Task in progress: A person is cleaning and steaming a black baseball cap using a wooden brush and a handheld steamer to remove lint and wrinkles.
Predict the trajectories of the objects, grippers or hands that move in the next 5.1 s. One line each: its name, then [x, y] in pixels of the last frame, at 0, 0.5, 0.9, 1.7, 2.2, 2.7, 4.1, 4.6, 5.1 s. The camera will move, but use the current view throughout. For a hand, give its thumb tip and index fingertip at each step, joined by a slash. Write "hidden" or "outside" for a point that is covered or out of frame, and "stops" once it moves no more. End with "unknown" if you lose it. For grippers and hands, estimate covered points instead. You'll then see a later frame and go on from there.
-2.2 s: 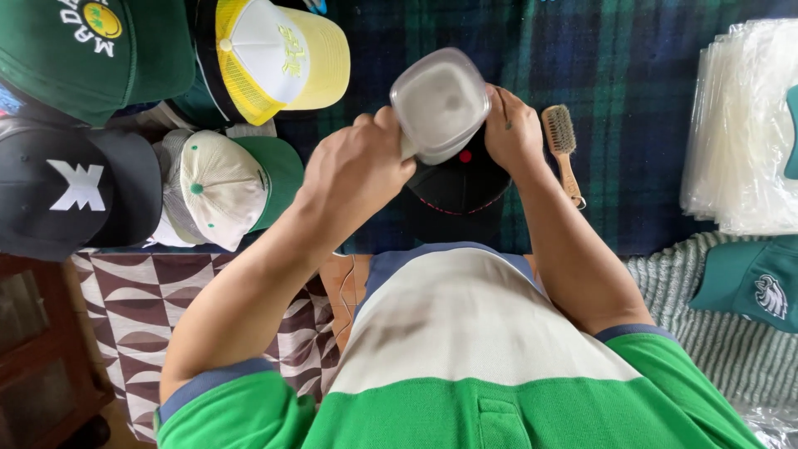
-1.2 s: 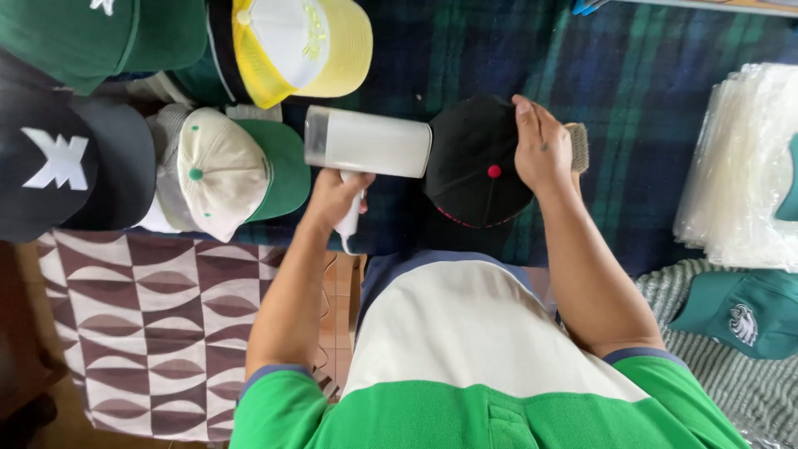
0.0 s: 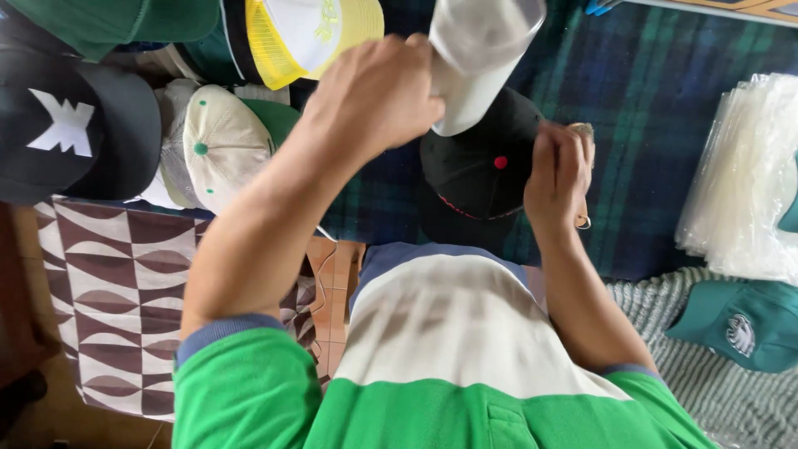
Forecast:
white handheld steamer: [476, 57] [718, 128] [605, 155] [554, 105] [565, 46] [623, 133] [616, 154] [592, 137] [591, 71]
left hand: [425, 95]/[414, 75] [614, 258]/[655, 208] [493, 95]/[509, 93] [494, 82]/[506, 88] [494, 145]/[478, 104] [465, 123]/[459, 99] [484, 105]/[476, 87] stops
right hand: [547, 138]/[541, 128] [667, 183]/[683, 171] [601, 211]/[619, 194] [557, 164]/[593, 122] [594, 62]/[599, 42] [619, 182]/[623, 187] [616, 180]/[606, 179] [582, 186]/[606, 161] [591, 114]/[610, 75]

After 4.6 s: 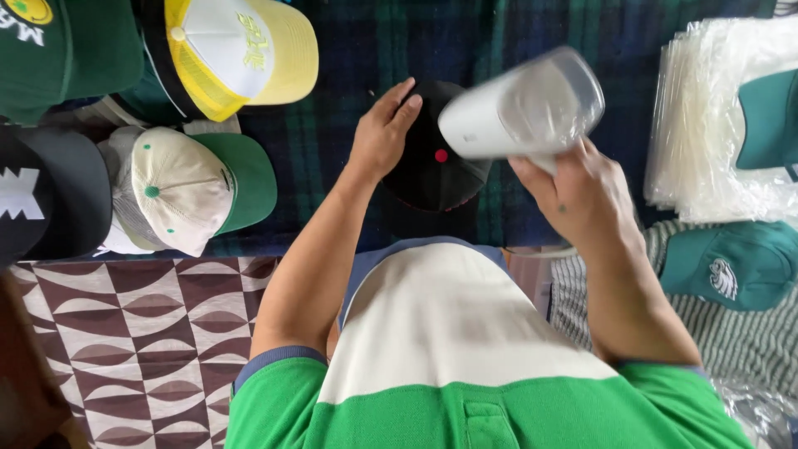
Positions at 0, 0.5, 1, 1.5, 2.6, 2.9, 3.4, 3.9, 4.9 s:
white handheld steamer: [519, 112] [505, 49] [556, 155] [531, 147] [512, 200] [505, 228] [566, 123] [556, 124] [343, 199]
left hand: [417, 98]/[414, 81] [415, 97]/[413, 82] [399, 90]/[407, 85] [375, 183]/[371, 168] [389, 196]/[393, 193] [389, 199]/[392, 197] [387, 198]/[389, 197] [387, 201]/[389, 202] [360, 252]/[355, 261]
right hand: [517, 162]/[538, 133] [512, 90]/[527, 49] [559, 179]/[547, 181] [515, 191]/[543, 183] [504, 238]/[542, 222] [496, 264]/[524, 256] [561, 153]/[561, 157] [541, 179]/[560, 184] [461, 143]/[456, 119]

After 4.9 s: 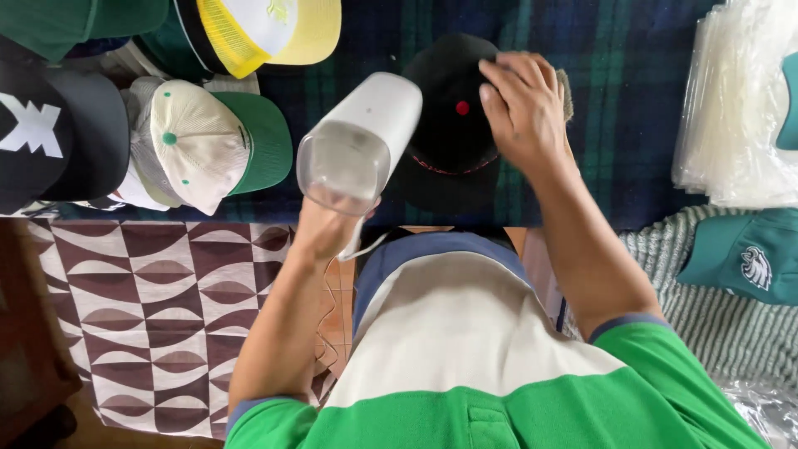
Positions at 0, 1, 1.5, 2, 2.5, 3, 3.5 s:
white handheld steamer: [360, 140] [486, 29] [423, 24] [417, 154] [397, 215] [347, 151] [339, 94]
left hand: [375, 197]/[369, 208] [448, 74]/[422, 38] [380, 86]/[364, 80] [399, 202]/[377, 175] [409, 225]/[403, 215] [368, 183]/[370, 181] [348, 127]/[344, 136]
right hand: [486, 88]/[482, 65] [518, 87]/[509, 80] [517, 50]/[492, 52] [462, 40]/[454, 22] stops

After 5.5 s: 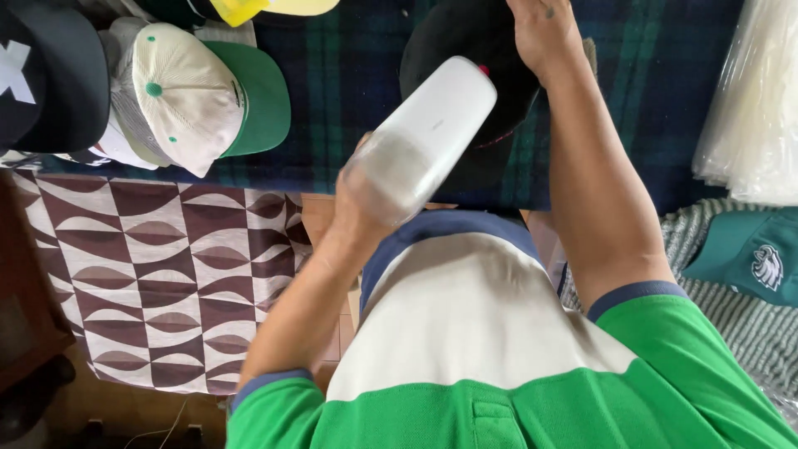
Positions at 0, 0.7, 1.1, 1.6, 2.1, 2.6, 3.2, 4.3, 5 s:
white handheld steamer: [420, 140] [373, 161] [340, 85] [428, 5] outside [369, 4] [621, 65] outside outside
left hand: [431, 193]/[403, 155] [400, 183]/[397, 194] [355, 124]/[348, 120] [405, 69]/[381, 35] outside [411, 87]/[404, 51] outside outside outside
right hand: outside outside outside outside outside/[502, 10] [412, 147]/[437, 54] [634, 119]/[639, 150] outside [668, 23]/[645, 63]

